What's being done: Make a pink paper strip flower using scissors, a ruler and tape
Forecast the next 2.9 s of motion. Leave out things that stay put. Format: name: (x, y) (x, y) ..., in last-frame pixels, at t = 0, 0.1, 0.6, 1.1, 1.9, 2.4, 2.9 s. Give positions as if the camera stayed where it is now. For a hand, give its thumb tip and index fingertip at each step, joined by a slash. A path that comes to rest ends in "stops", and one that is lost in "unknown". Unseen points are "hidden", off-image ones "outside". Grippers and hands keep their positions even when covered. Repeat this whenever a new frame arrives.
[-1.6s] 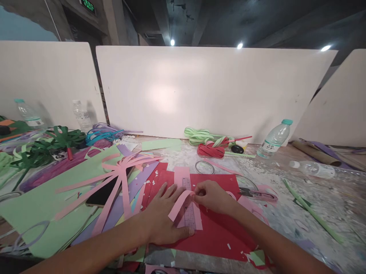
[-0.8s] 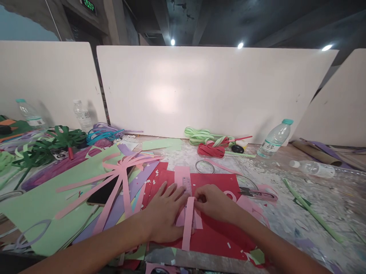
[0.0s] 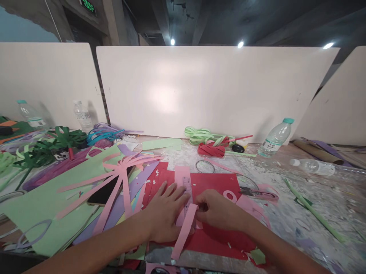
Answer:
narrow pink paper strip: (190, 215) (191, 216) (194, 189) (196, 199) (195, 187) (201, 222) (223, 248)
clear plastic ruler: (188, 197) (188, 197) (192, 215) (199, 230) (198, 221) stops
left hand: (194, 230)/(194, 197) (192, 228)/(194, 197) (188, 226)/(190, 198) (198, 231)/(187, 224) (196, 226)/(189, 225) stops
right hand: (201, 215)/(207, 218) (201, 214)/(206, 220) (198, 191)/(210, 198) (202, 193)/(210, 198) (192, 193)/(198, 200) (201, 207)/(197, 212) (212, 216)/(206, 223)

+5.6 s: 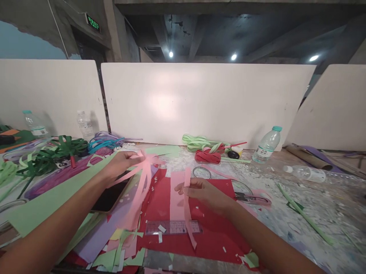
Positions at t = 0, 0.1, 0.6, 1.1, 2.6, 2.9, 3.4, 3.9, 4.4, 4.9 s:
narrow pink paper strip: hidden (185, 201) (197, 184) (196, 185) hidden hidden hidden hidden hidden hidden
pink paper strip flower: hidden (156, 160) (176, 165) (178, 169) (179, 174) (179, 174) (180, 174) (180, 174) stops

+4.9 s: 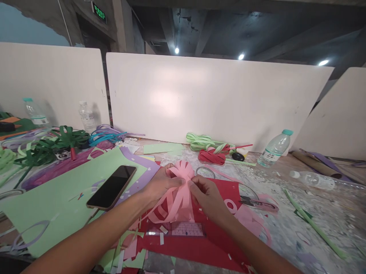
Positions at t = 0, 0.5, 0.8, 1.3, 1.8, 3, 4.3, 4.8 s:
pink paper strip flower: (185, 176) (185, 174) (184, 172) (189, 165) (190, 153) (198, 171) (203, 152) (197, 153)
left hand: (188, 182)/(179, 175) (185, 180)/(173, 174) (183, 175)/(172, 169) (189, 168)/(177, 160) (191, 153)/(176, 143) (198, 156)/(197, 138) (190, 147)/(193, 164) (193, 159)/(183, 166)

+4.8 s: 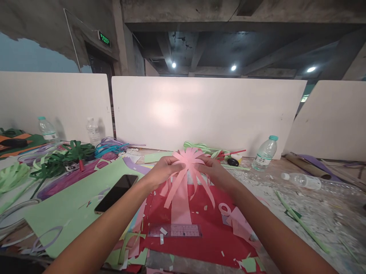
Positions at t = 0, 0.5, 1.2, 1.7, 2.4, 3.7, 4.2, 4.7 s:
pink paper strip flower: (189, 160) (180, 164) (183, 176) (182, 176) (180, 180) hidden hidden (179, 182)
left hand: (186, 166)/(178, 172) (180, 168)/(174, 173) (175, 172)/(182, 172) (173, 177)/(178, 176) (173, 179)/(177, 180) unknown
right hand: (194, 164)/(195, 169) (215, 179)/(213, 181) (214, 184)/(213, 189) (212, 187)/(211, 191) (208, 192)/(210, 198) (209, 195)/(210, 201) stops

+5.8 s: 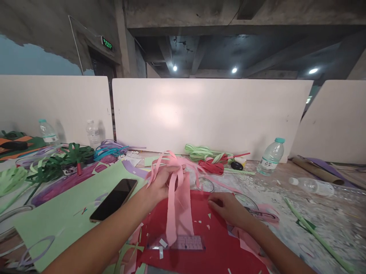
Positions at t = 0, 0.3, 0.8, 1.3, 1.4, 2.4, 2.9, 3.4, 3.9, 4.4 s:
pink paper strip flower: (174, 169) (173, 163) (181, 172) (173, 158) (168, 152) (139, 164) (132, 170) (128, 176) stops
small pink paper rectangle: (246, 237) (246, 237) (246, 237) (246, 237) (246, 237) (246, 237) (246, 237) (247, 236) (249, 234) (215, 199)
right hand: (212, 202)/(215, 209) (211, 202)/(217, 209) (212, 202)/(216, 209) (212, 202)/(216, 209) (212, 202)/(216, 209) (212, 200)/(214, 207) (248, 221)/(248, 218) unknown

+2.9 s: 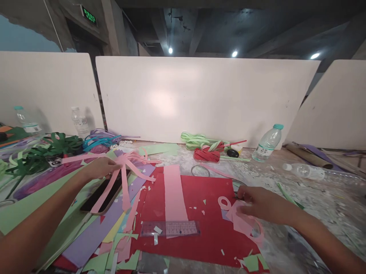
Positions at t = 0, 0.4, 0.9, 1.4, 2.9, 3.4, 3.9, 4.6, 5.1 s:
pink paper strip flower: (124, 160) (117, 167) stops
small pink paper rectangle: (241, 218) (242, 219) (244, 220) (211, 188) (183, 163) (187, 164) (192, 168) stops
small metal scissors: hidden hidden hidden hidden (221, 171) (199, 173) stops
left hand: (122, 168)/(111, 173) (116, 172)/(107, 181) (124, 161)/(124, 167) (196, 180)/(197, 174) (184, 165)/(180, 168) (187, 166)/(183, 171) (193, 170)/(187, 175) stops

